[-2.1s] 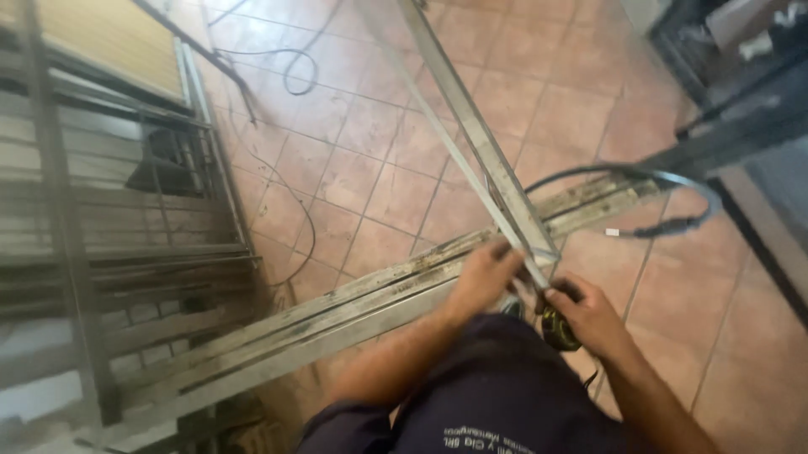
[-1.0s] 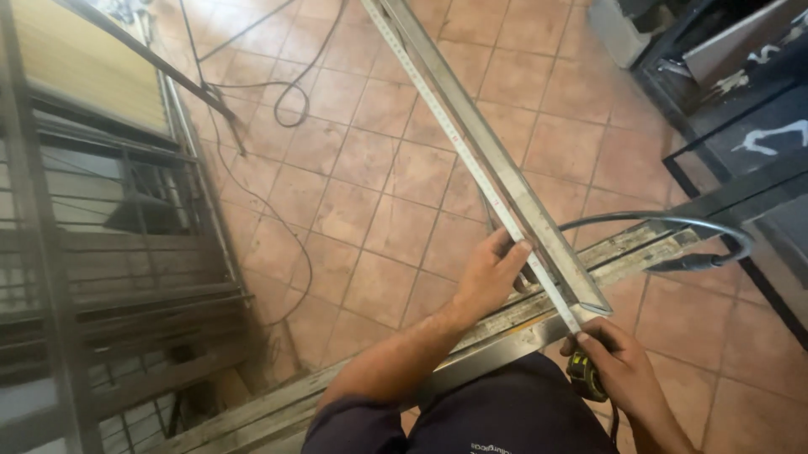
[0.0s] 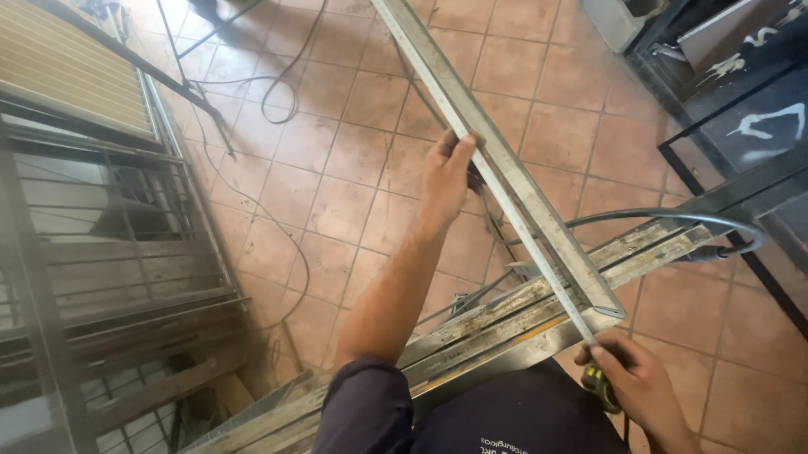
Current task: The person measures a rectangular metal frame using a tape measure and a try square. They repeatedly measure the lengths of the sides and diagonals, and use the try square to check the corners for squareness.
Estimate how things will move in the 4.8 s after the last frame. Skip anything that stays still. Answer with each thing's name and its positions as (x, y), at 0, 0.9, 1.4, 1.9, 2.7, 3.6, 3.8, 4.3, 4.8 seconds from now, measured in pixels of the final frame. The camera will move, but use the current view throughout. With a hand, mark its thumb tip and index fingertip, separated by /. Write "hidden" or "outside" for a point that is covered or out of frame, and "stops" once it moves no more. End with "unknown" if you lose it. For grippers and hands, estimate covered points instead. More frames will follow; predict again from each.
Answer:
black and yellow tape measure: (601, 386) (565, 311) (614, 353) (634, 378) (647, 382) (656, 384) stops
left hand: (471, 138)/(480, 143) (449, 80)/(462, 85) (499, 158)/(503, 192) (570, 291)/(567, 288) (569, 303)/(570, 298) (609, 302)/(612, 297) (593, 306)/(604, 300) (593, 311)/(614, 302) (596, 319)/(617, 305)
right hand: (595, 346)/(583, 357) (562, 272)/(551, 285) (609, 312)/(604, 308) (630, 338)/(616, 352) (646, 350)/(639, 356) (655, 349)/(655, 362) stops

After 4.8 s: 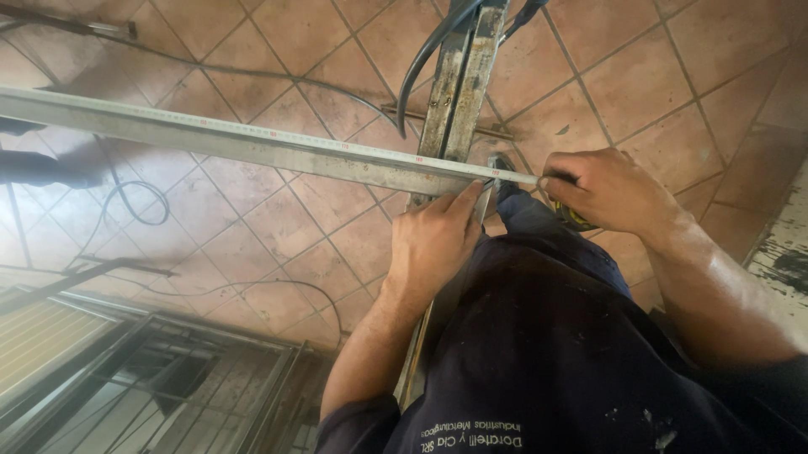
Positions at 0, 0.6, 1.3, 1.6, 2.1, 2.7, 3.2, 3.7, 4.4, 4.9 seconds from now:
left hand: (471, 214)/(477, 183) (477, 212)/(483, 181) (484, 238)/(493, 208) (484, 238)/(490, 210) (486, 220)/(480, 184) (488, 228)/(486, 181) (491, 236)/(483, 180) (497, 239)/(484, 181) stops

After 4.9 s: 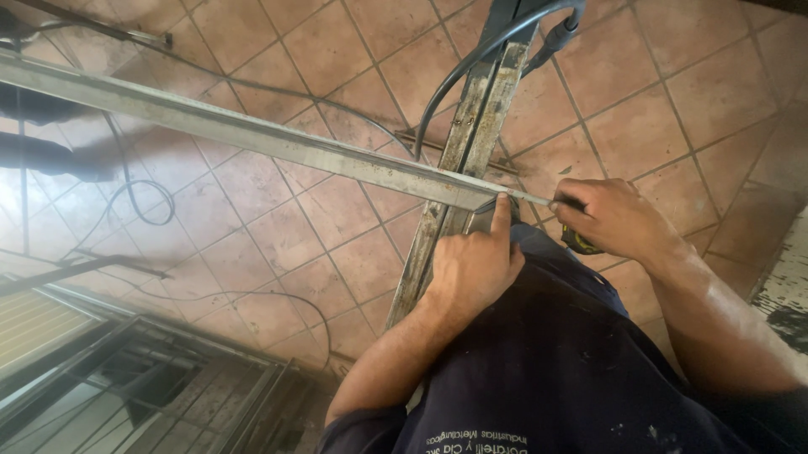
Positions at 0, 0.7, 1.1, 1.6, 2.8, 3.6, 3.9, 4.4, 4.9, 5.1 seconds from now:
black and yellow tape measure: (579, 238) (580, 237) (578, 238) (577, 239) (424, 412) outside outside outside outside outside
left hand: (513, 248)/(501, 194) (500, 243)/(496, 198) (500, 241)/(499, 196) (512, 250)/(500, 197) (393, 399)/(392, 380) outside outside outside outside outside
right hand: (556, 206)/(569, 212) (557, 204)/(571, 213) (557, 206)/(572, 213) (556, 206)/(570, 213) (411, 383)/(418, 382) outside outside outside outside outside

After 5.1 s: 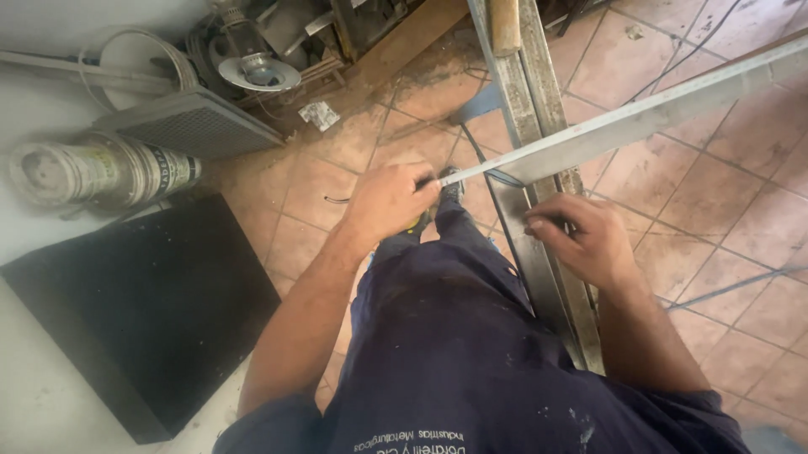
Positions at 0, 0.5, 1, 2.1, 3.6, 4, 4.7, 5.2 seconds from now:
black and yellow tape measure: (414, 223) (404, 229) (409, 228) (407, 226) (406, 230) (407, 229) (404, 243) (464, 281)
left hand: (441, 183)/(424, 193) (428, 192)/(416, 201) (431, 190)/(416, 197) (429, 186)/(414, 194) (426, 192)/(414, 198) (427, 192)/(419, 196) (451, 226)/(448, 209) (508, 273)/(506, 288)
right hand: (527, 221)/(523, 214) (524, 219)/(519, 216) (526, 216)/(522, 212) (526, 214)/(524, 209) (506, 198)/(499, 177) (528, 192)/(526, 178) (532, 239)/(537, 217) (464, 356)/(477, 341)

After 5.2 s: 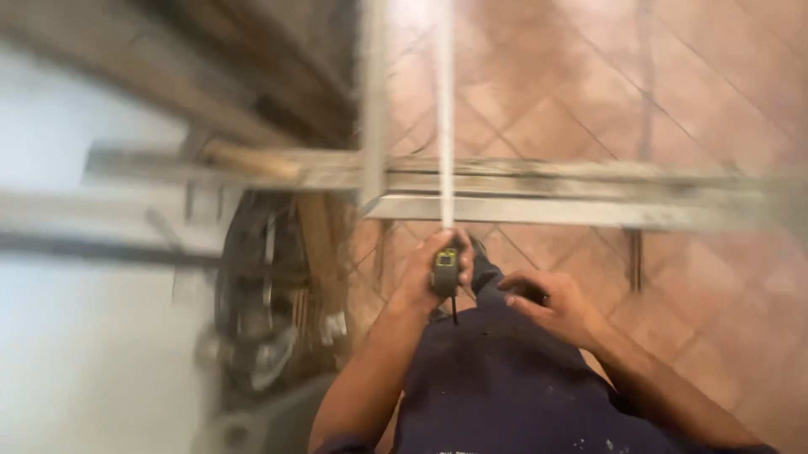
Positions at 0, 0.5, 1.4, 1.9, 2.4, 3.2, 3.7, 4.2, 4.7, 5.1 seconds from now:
black and yellow tape measure: (444, 269) (592, 266) outside outside outside outside outside outside outside outside
left hand: (450, 232)/(465, 239) (603, 230)/(614, 239) outside outside outside outside outside outside outside outside
right hand: (506, 298)/(499, 281) (667, 343)/(663, 327) outside outside outside outside outside outside outside outside

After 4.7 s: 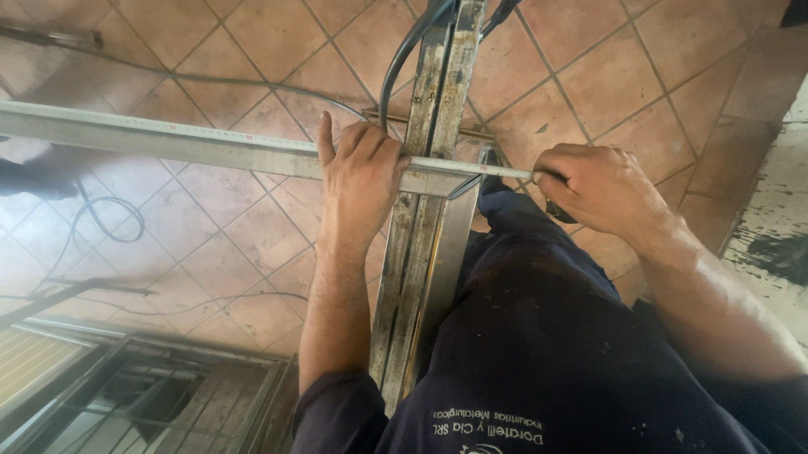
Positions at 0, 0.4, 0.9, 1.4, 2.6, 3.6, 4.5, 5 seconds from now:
black and yellow tape measure: (561, 209) (561, 210) (559, 210) (559, 210) (579, 205) (575, 200) (586, 161) (594, 181)
left hand: (406, 166)/(393, 161) (406, 167)/(394, 163) (406, 165)/(394, 162) (406, 164)/(394, 161) (364, 251)/(358, 237) (385, 301)/(386, 288) (204, 339)/(207, 291) (221, 381)/(239, 355)
right hand: (543, 173)/(545, 183) (543, 174)/(545, 184) (541, 174)/(544, 184) (541, 174)/(547, 185) (546, 183)/(548, 191) (539, 179)/(548, 189) (560, 146)/(561, 155) (556, 164)/(567, 173)

